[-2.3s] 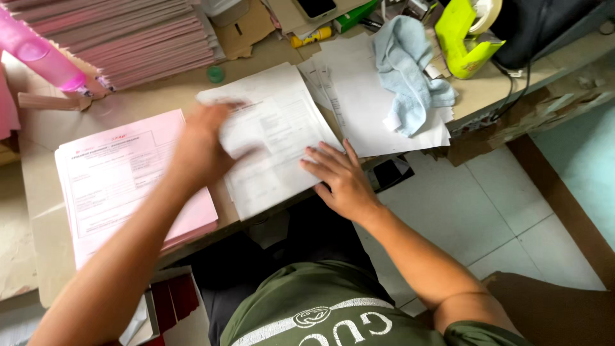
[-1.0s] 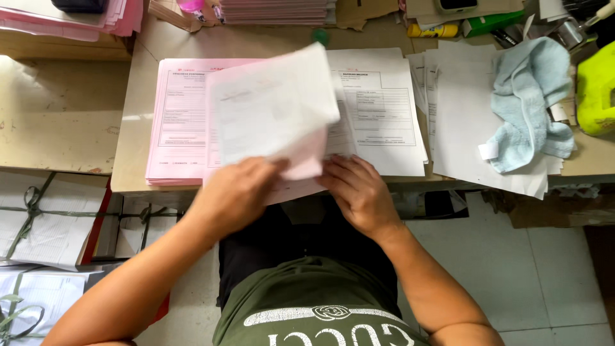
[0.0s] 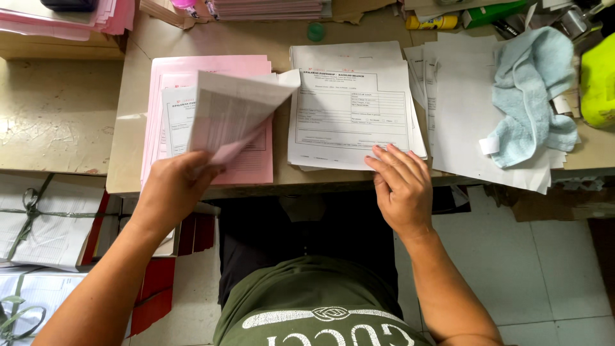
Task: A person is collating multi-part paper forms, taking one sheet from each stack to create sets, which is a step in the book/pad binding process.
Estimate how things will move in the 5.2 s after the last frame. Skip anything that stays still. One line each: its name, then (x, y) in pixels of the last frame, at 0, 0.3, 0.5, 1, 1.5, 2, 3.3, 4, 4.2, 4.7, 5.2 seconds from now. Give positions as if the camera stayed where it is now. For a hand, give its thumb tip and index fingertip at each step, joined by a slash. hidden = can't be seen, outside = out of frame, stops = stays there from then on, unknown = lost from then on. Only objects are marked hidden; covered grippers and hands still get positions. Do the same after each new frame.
bundle of collated pink and white forms: (231, 117) (273, 118) (300, 135) (250, 51) (206, 128) (262, 95) (257, 101) (218, 122) (216, 131) (256, 103) (256, 123)
white printed form: (348, 117) (328, 149) hidden hidden hidden hidden hidden hidden hidden hidden hidden
white printed form: hidden hidden hidden hidden (349, 106) (326, 138) hidden hidden hidden hidden hidden
white printed form: hidden hidden hidden hidden hidden hidden hidden (352, 114) (352, 113) (315, 134) (352, 137)
left hand: (216, 170)/(214, 167) (281, 174)/(283, 175) (307, 196)/(299, 193) (215, 146)/(249, 135) (213, 192)/(212, 186) (282, 170)/(281, 161) (266, 168)/(270, 162) (238, 183)/(234, 183) (230, 183)/(225, 192) (259, 165)/(258, 163) (234, 159)/(243, 149)
right hand: (376, 168)/(365, 161) (329, 180)/(328, 181) (339, 181)/(343, 171) (347, 172)/(348, 170) (365, 168)/(360, 164) (314, 186)/(306, 182) (306, 184)/(303, 181) (368, 173)/(364, 164) (365, 172)/(361, 166) (316, 186)/(314, 180) (387, 178)/(381, 175)

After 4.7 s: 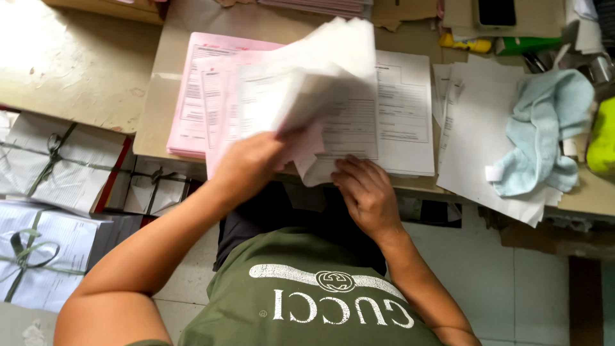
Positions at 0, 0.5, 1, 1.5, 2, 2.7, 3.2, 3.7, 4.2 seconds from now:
bundle of collated pink and white forms: (293, 96) (286, 113) (276, 82) (246, 35) (266, 104) (234, 85) (228, 95) (305, 117) (253, 86)
white printed form: (341, 135) (374, 143) (405, 118) (292, 147) hidden hidden hidden hidden hidden
white printed form: hidden hidden hidden hidden hidden (382, 121) (369, 103) hidden hidden
left hand: (285, 154)/(284, 152) (260, 143)/(270, 135) (248, 115)/(254, 107) (218, 64)/(228, 52) (278, 146)/(282, 144) (244, 144)/(241, 145) (235, 141)/(230, 131) (313, 167)/(315, 165) (254, 149)/(256, 149)
right hand: (333, 182)/(331, 177) (398, 187)/(394, 183) (420, 171)/(412, 170) (319, 207)/(319, 192) (296, 160)/(290, 156) (400, 176)/(393, 166) (373, 163)/(365, 154) (349, 165)/(360, 148) (390, 174)/(382, 166)

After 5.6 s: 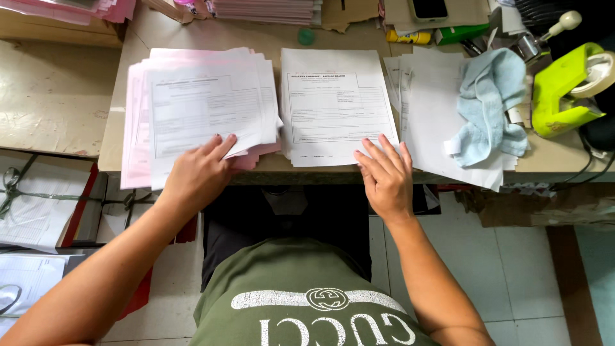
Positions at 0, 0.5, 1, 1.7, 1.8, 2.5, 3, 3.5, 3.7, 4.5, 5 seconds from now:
bundle of collated pink and white forms: (204, 113) (198, 123) (244, 125) (189, 130) (192, 110) (196, 115) (251, 116) (209, 69) (200, 104) (259, 102) (194, 110)
white printed form: (338, 111) (333, 109) (305, 143) hidden hidden hidden hidden hidden hidden hidden hidden
white printed form: hidden hidden hidden (333, 120) (315, 119) hidden hidden hidden hidden hidden hidden
white printed form: hidden hidden hidden hidden hidden hidden hidden (342, 107) (340, 107) (308, 118) hidden
left hand: (235, 164)/(230, 160) (212, 156)/(205, 144) (257, 156)/(263, 140) (209, 163)/(212, 160) (215, 138)/(214, 134) (218, 169)/(208, 167) (271, 175)/(265, 157) (190, 125)/(214, 114) (227, 167)/(224, 154) (255, 149)/(264, 131) (222, 167)/(219, 163)
right hand: (359, 164)/(354, 154) (344, 159)/(338, 154) (310, 156)/(312, 131) (339, 167)/(327, 156) (323, 163)/(313, 156) (378, 157)/(358, 147) (288, 158)/(291, 156) (352, 163)/(346, 144) (351, 161)/(342, 148) (322, 155)/(338, 126) (357, 160)/(346, 150)

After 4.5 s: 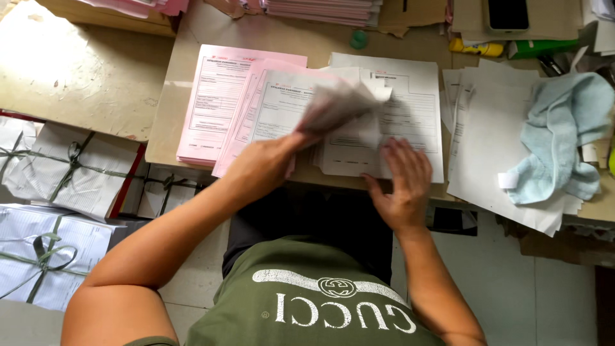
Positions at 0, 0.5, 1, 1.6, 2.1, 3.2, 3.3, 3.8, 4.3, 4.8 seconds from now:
bundle of collated pink and white forms: (303, 113) (238, 112) (245, 104) (298, 126) (246, 101) (297, 111) (295, 110) (297, 115) (294, 101) (139, 51)
left hand: (292, 160)/(304, 144) (258, 172)/(255, 167) (258, 158)/(251, 150) (304, 190)/(303, 181) (247, 156)/(250, 160) (306, 164)/(282, 148) (301, 165)/(276, 148) (301, 164)/(280, 151) (264, 147)/(285, 130) (136, 103)/(167, 81)
right hand: (361, 174)/(382, 148) (396, 181)/(386, 170) (384, 177)/(374, 165) (330, 177)/(337, 165) (388, 187)/(386, 173) (342, 156)/(363, 118) (347, 161)/(361, 118) (374, 151)/(370, 122) (377, 156)/(368, 152) (390, 169)/(366, 162)

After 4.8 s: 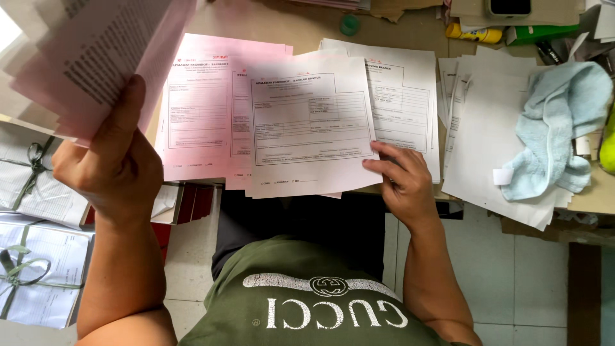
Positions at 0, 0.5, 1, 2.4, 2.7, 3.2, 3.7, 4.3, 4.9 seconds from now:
bundle of collated pink and white forms: (96, 53) (96, 59) (224, 71) (276, 93) (236, 56) (126, 52) (147, 55) (246, 80) (271, 91)
white printed form: (312, 127) (347, 130) (313, 124) hidden hidden hidden hidden hidden hidden
left hand: (99, 115)/(135, 90) (91, 117)/(123, 90) (194, 126)/(228, 111) (277, 159)/(263, 104) (212, 115)/(222, 94) (122, 117)/(166, 76) (132, 125)/(172, 76) (234, 128)/(253, 126) (248, 140)/(260, 142)
right hand: (390, 170)/(366, 164) (425, 181)/(405, 165) (391, 176)/(368, 160) (367, 166)/(362, 165) (356, 178)/(358, 159) (346, 182)/(342, 176) (353, 189)/(350, 182) (325, 172)/(322, 166) (319, 183)/(319, 179)

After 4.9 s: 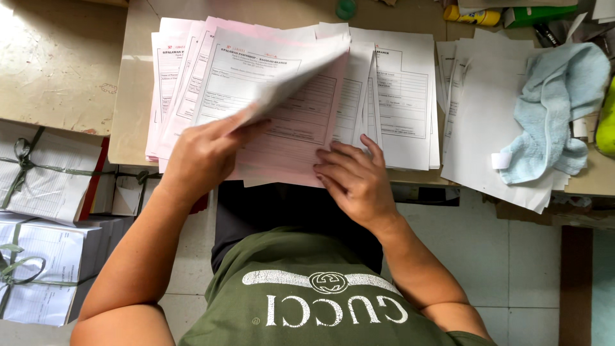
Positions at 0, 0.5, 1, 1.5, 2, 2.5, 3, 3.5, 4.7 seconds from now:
bundle of collated pink and white forms: (264, 82) (281, 100) (186, 38) (183, 31) (172, 20) (146, 33) (222, 60) (279, 129) (252, 65)
white printed form: hidden (315, 144) (316, 122) (305, 133) (292, 120) (290, 123) (284, 123) hidden hidden
pink printed form: hidden hidden hidden hidden hidden hidden hidden (315, 174) (294, 124)
left hand: (242, 133)/(255, 135) (261, 151)/(263, 145) (155, 90)/(191, 72) (132, 87)/(175, 62) (120, 100)/(160, 71) (96, 101)/(136, 73) (217, 112)/(225, 111) (269, 166)/(278, 158) (208, 117)/(212, 109)
right hand: (316, 175)/(316, 171) (338, 177)/(358, 136) (371, 185)/(359, 176) (370, 188)/(357, 181) (357, 180)/(343, 170) (357, 180)/(341, 171) (346, 174)/(335, 167) (338, 156)/(343, 126) (344, 175)/(345, 151)

